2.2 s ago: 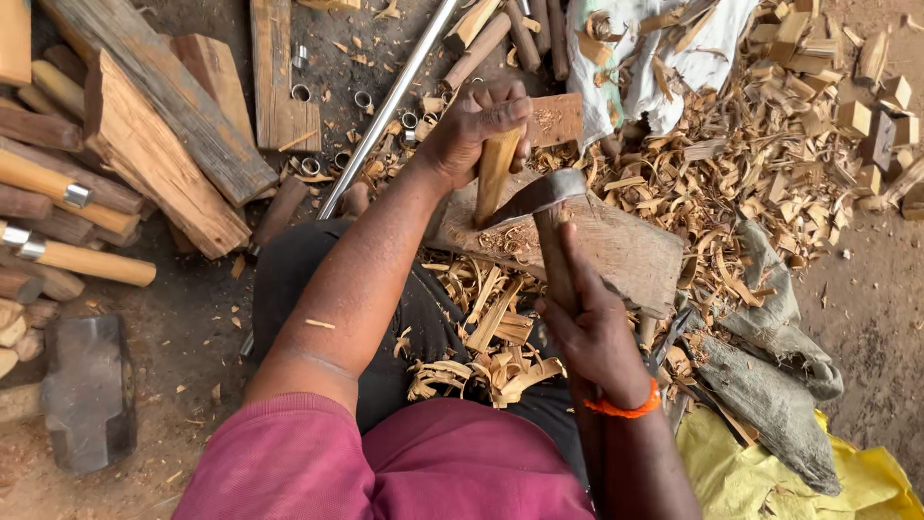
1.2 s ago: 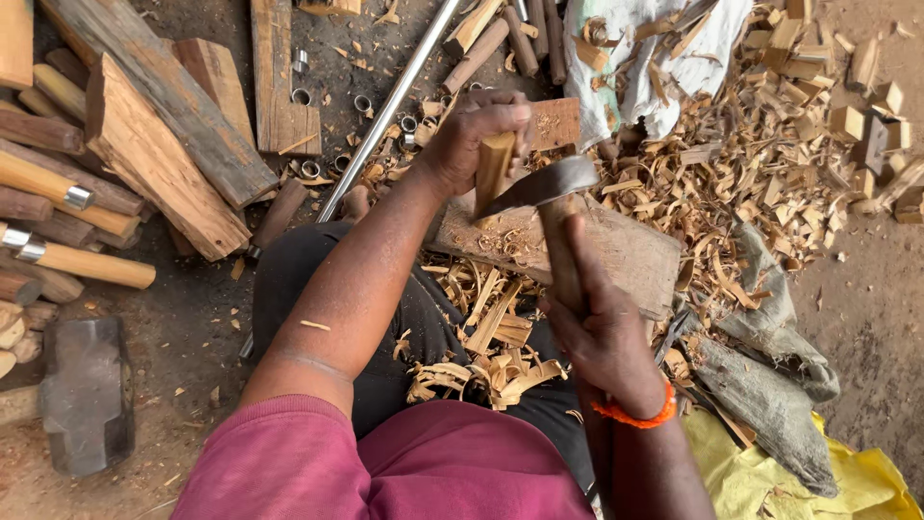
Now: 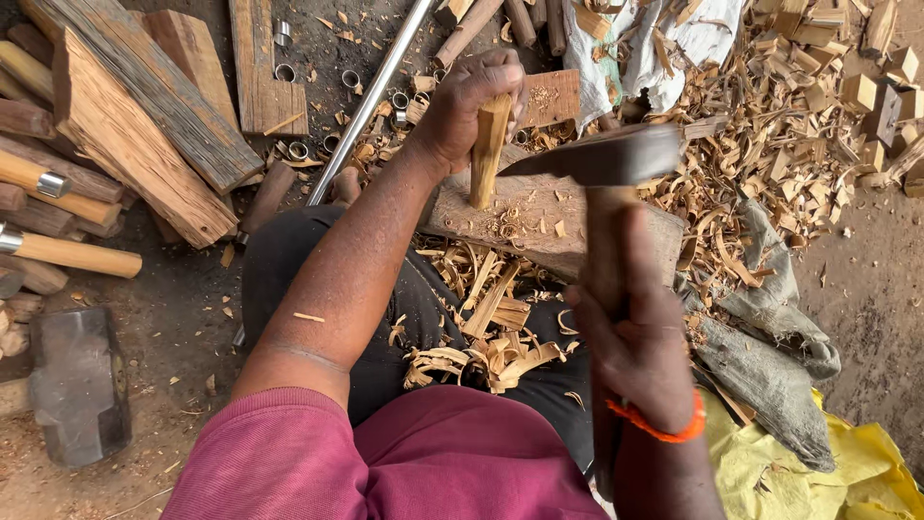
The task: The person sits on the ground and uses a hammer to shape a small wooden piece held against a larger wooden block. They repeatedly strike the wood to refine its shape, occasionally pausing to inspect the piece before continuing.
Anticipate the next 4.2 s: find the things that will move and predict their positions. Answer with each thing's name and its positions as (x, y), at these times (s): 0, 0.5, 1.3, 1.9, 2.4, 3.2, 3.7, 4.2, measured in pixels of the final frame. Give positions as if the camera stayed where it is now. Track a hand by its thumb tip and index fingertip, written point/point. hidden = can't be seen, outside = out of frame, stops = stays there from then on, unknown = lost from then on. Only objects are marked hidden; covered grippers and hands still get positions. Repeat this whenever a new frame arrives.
small wooden handle piece: (488, 149) (496, 147) (480, 162) (490, 140) (435, 181) (350, 156) (336, 12) (308, 38)
adze hammer with wooden handle: (612, 220) (562, 216) (594, 224) (628, 217) (621, 200) (615, 176) (611, 223) (608, 242)
left hand: (512, 76)/(504, 92) (522, 85)/(509, 95) (510, 91)/(503, 133) (514, 92)/(511, 79) (421, 179)/(403, 158) (327, 202)/(321, 165) outside (313, 26)/outside
right hand: (579, 300)/(629, 213) (549, 295)/(580, 211) (568, 310)/(616, 220) (601, 268)/(639, 206) (585, 253)/(638, 191) (576, 237)/(634, 162) (575, 273)/(633, 214) (572, 292)/(630, 231)

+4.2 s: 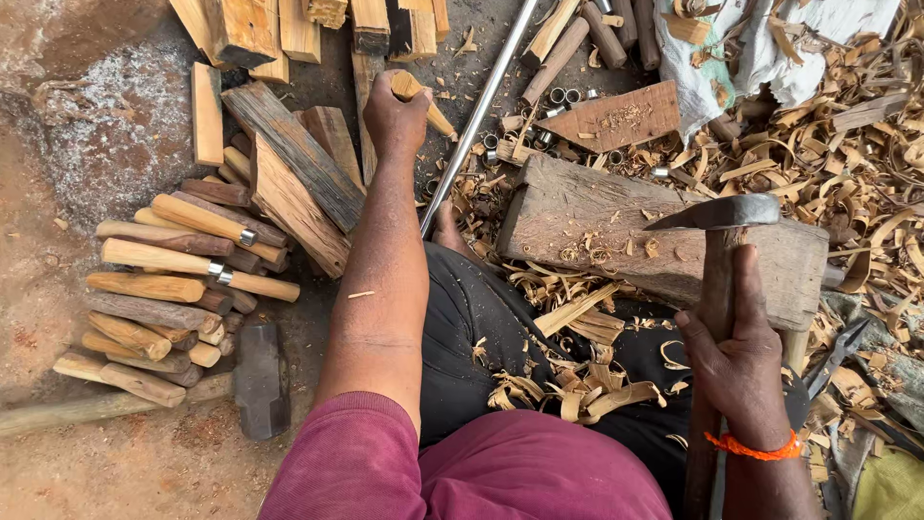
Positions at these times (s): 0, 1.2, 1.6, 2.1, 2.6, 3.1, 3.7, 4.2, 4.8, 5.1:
small wooden handle piece: (423, 104) (435, 94) (438, 85) (433, 76) (434, 33) (473, 51) (567, 173) (573, 192) (577, 186) (578, 187)
adze hammer with wooden handle: (723, 260) (715, 238) (722, 236) (726, 235) (721, 229) (711, 223) (738, 252) (702, 266) (685, 276) (668, 246)
left hand: (426, 93)/(401, 75) (464, 109)/(440, 93) (463, 99)/(430, 82) (455, 85)/(422, 82) (434, 50)/(427, 59) (457, 65)/(445, 44) (560, 94)/(589, 126) (593, 142)/(590, 166) (590, 128)/(588, 148) (584, 121)/(597, 144)
right hand: (683, 316)/(751, 246) (679, 303)/(743, 230) (683, 300)/(746, 230) (685, 296)/(749, 228) (684, 292)/(747, 221) (682, 287)/(744, 215) (693, 309)/(770, 236) (674, 350)/(726, 256) (653, 344)/(698, 253) (648, 331)/(678, 238)

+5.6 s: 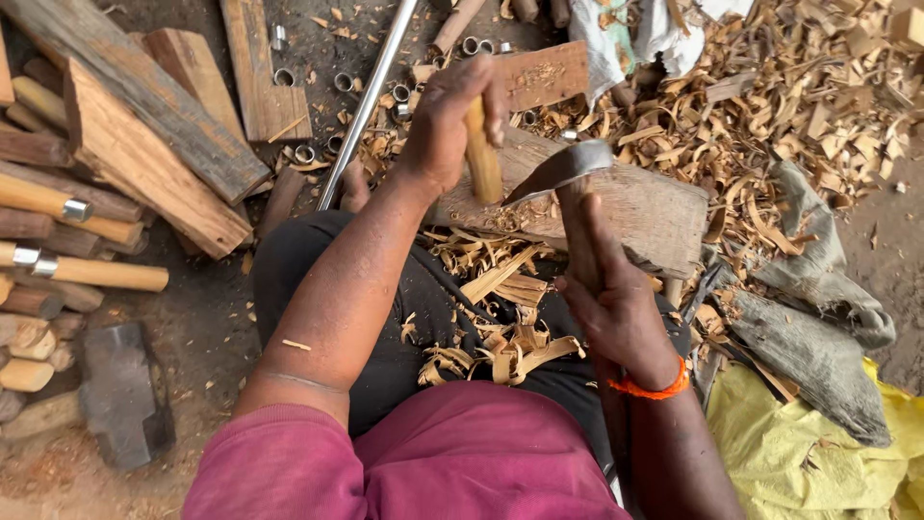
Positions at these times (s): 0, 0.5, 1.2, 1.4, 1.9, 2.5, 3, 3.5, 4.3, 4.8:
small wooden handle piece: (482, 150) (489, 149) (499, 146) (497, 138) (497, 146) (494, 147) (491, 149) (494, 146) (505, 146) (506, 147)
adze hammer with wooden handle: (576, 209) (553, 209) (619, 212) (552, 206) (559, 208) (554, 217) (569, 215) (610, 203) (561, 200) (557, 202)
left hand: (483, 69)/(485, 115) (492, 85)/(489, 120) (507, 88)/(505, 116) (505, 79)/(504, 107) (514, 92)/(510, 122) (511, 92)/(507, 118) (507, 82)/(511, 109) (508, 88)/(506, 115) (532, 95)/(517, 123) (535, 97)/(521, 127)
right hand: (561, 284)/(595, 200) (546, 278)/(565, 181) (590, 293)/(642, 196) (549, 279)/(572, 188) (563, 283)/(592, 179) (550, 286)/(567, 197) (561, 292)/(586, 201) (586, 289)/(620, 189) (553, 274)/(578, 184) (552, 276)/(570, 185)

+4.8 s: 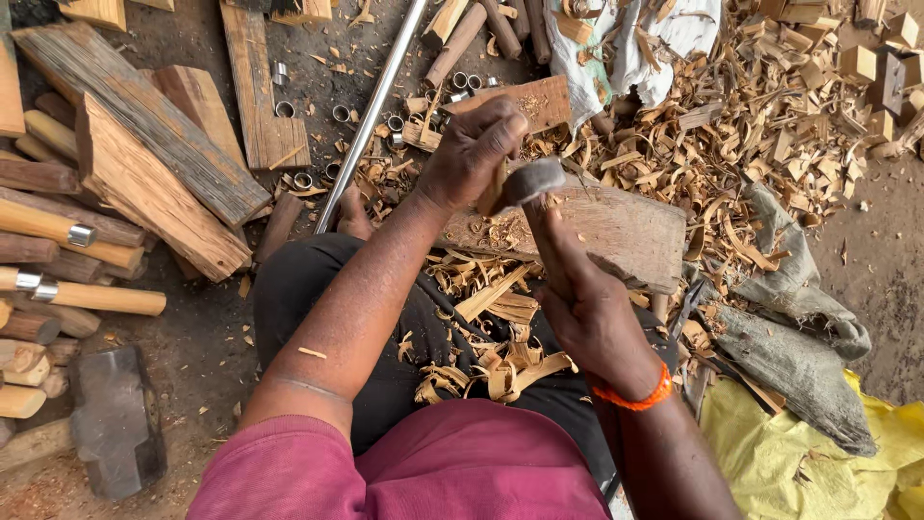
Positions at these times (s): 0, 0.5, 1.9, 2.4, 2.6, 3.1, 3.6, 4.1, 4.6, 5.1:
adze hammer with wooden handle: (544, 222) (557, 229) (668, 216) (616, 224) (555, 218) (552, 220) (553, 223) (558, 222) (589, 204) (595, 209)
left hand: (520, 127)/(508, 154) (486, 100)/(496, 139) (496, 116)/(492, 148) (495, 120)/(487, 152) (496, 113)/(490, 148) (505, 125)/(501, 157) (495, 121)/(498, 149) (495, 112)/(494, 145) (502, 122)/(497, 147) (503, 121)/(496, 146)
right hand: (542, 293)/(555, 206) (543, 290)/(565, 208) (605, 296)/(676, 195) (582, 297)/(628, 196) (545, 285)/(570, 189) (555, 288)/(564, 201) (539, 288)/(561, 198) (547, 294)/(566, 203) (570, 279)/(607, 180) (583, 290)/(618, 195)

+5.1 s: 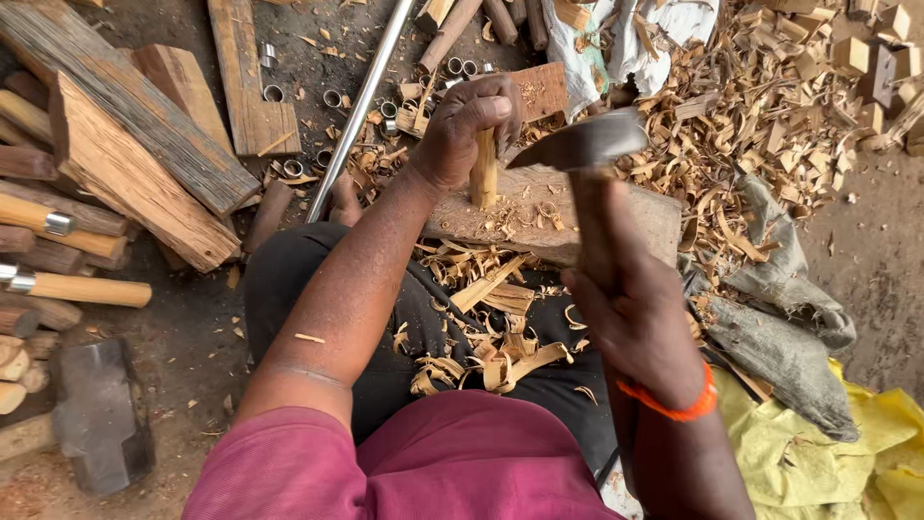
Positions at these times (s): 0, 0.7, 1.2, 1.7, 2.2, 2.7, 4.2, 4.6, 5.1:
adze hammer with wooden handle: (595, 199) (550, 213) (540, 215) (543, 218) (549, 215) (554, 222) (617, 225) (637, 215) (651, 229)
left hand: (501, 107)/(493, 134) (504, 101)/(497, 129) (507, 100)/(502, 130) (509, 96)/(501, 121) (497, 81)/(497, 108) (494, 85)/(497, 127) (499, 106)/(492, 139) (508, 123)/(504, 153) (512, 126)/(505, 154)
right hand: (582, 282)/(618, 184) (548, 282)/(576, 196) (541, 281)/(568, 192) (538, 280)/(558, 198) (547, 279)/(554, 190) (540, 287)/(567, 208) (590, 295)/(634, 203) (605, 295)/(664, 201) (612, 306)/(690, 208)

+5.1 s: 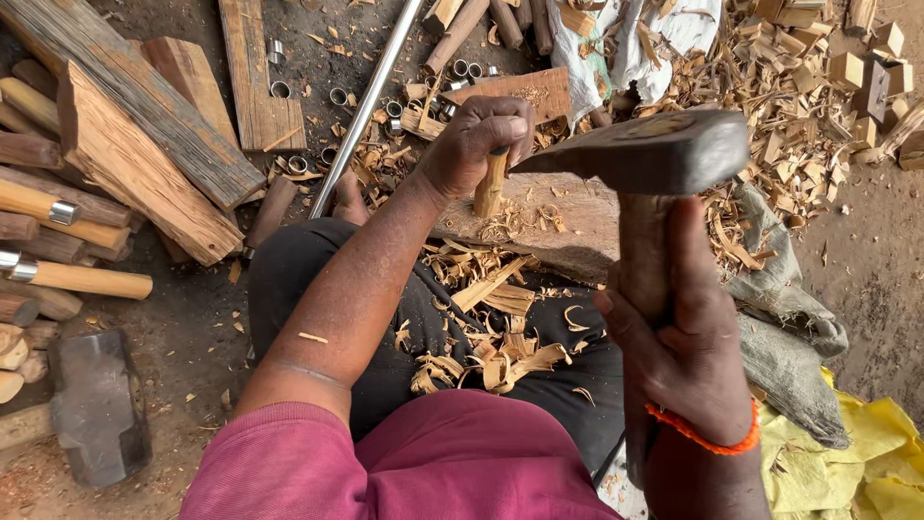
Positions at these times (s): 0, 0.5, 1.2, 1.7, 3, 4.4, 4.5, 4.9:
adze hammer with wooden handle: (654, 231) (629, 233) (551, 221) (621, 220) (549, 215) (540, 219) (571, 216) (552, 218)
left hand: (518, 128)/(510, 155) (526, 127)/(507, 144) (518, 100)/(499, 131) (537, 126)/(506, 138) (511, 110)/(500, 140) (516, 109)/(505, 137) (520, 104)/(508, 135) (512, 99)/(502, 130)
right hand: (614, 307)/(693, 211) (597, 305)/(660, 218) (539, 284)/(562, 200) (593, 288)/(647, 195) (547, 286)/(566, 197) (538, 289)/(555, 201) (565, 293)/(585, 205) (543, 285)/(564, 195)

